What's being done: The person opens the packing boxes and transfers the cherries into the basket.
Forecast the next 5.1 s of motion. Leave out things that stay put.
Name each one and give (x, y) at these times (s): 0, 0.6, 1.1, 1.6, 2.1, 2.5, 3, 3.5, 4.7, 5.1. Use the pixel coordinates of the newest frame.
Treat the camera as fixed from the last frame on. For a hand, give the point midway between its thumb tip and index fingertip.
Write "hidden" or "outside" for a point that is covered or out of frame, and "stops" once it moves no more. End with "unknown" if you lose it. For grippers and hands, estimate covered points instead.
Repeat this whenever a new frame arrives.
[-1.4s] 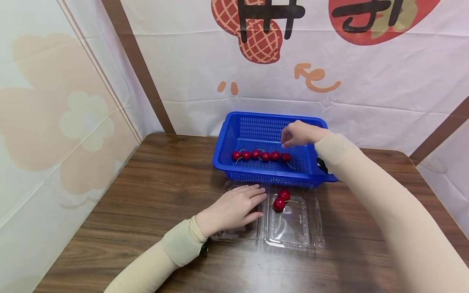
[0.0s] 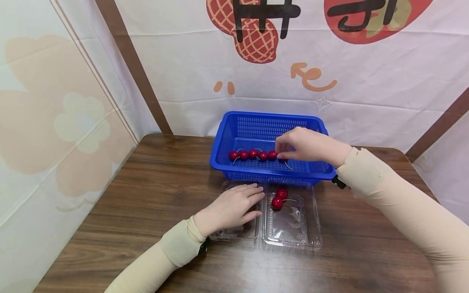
right hand: (268, 157) (274, 161) (277, 170) (276, 179) (275, 190) (272, 196) (269, 201) (268, 204) stops

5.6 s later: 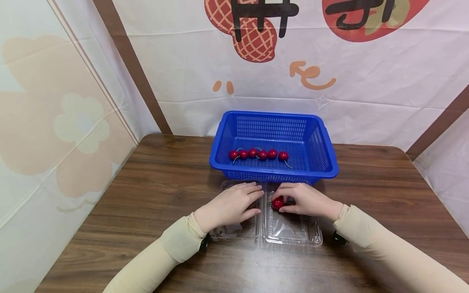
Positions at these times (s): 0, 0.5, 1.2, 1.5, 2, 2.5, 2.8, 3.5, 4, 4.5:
red cherry with stem: (278, 203) (278, 204) (278, 204) (279, 203) (280, 196) (280, 183) (281, 172) (283, 151) (284, 145) (283, 141)
right hand: (265, 206) (265, 206) (266, 206) (266, 205) (268, 198) (268, 184) (268, 175) (269, 154) (272, 146) (272, 144)

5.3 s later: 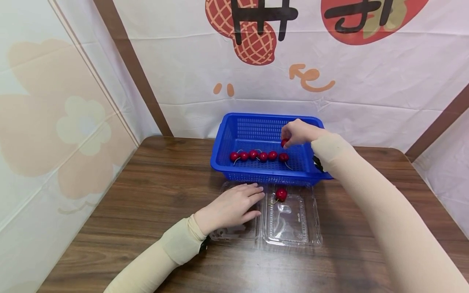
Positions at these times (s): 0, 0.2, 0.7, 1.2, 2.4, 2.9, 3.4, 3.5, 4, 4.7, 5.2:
red cherry with stem: (284, 143) (286, 145) (290, 150) (291, 155) stops
right hand: (274, 145) (275, 146) (280, 151) (281, 156) (279, 156) (279, 154) (280, 151) (279, 150) (274, 143) (275, 143) (277, 149)

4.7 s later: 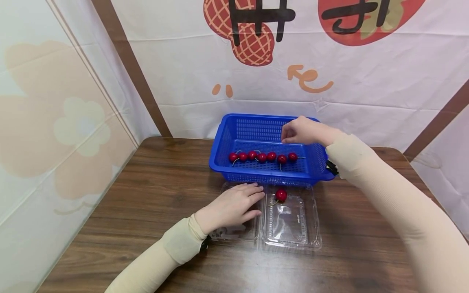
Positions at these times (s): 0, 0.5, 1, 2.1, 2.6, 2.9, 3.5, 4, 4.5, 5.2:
right hand: (273, 143) (275, 150) (279, 160) (282, 192) (277, 199) unknown

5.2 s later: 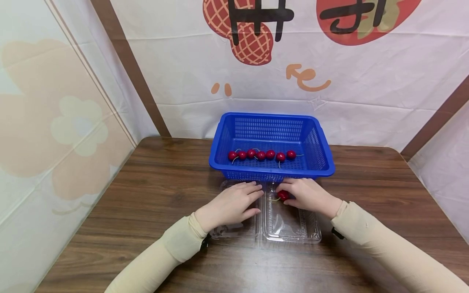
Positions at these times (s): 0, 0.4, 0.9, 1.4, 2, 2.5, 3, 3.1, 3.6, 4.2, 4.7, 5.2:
red cherry with stem: (284, 195) (284, 196) (285, 194) (285, 194) (289, 192) (291, 185) (291, 172) (292, 168) (292, 153) (286, 146) (281, 141) (278, 139)
right hand: (271, 198) (271, 198) (272, 196) (272, 197) (276, 195) (279, 189) (279, 176) (279, 171) (279, 156) (274, 149) (269, 145) (266, 143)

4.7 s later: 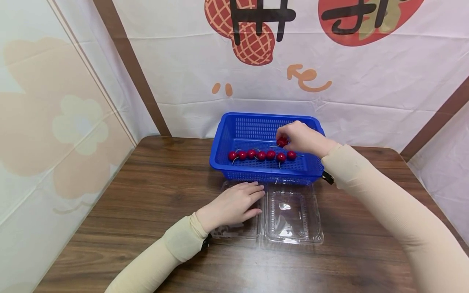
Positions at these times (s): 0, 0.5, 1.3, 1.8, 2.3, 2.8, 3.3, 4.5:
red cherry with stem: (282, 142) (279, 140) (286, 138) (292, 143) (296, 149) (297, 154) stops
right hand: (270, 145) (267, 143) (275, 140) (282, 145) (287, 151) (286, 154) stops

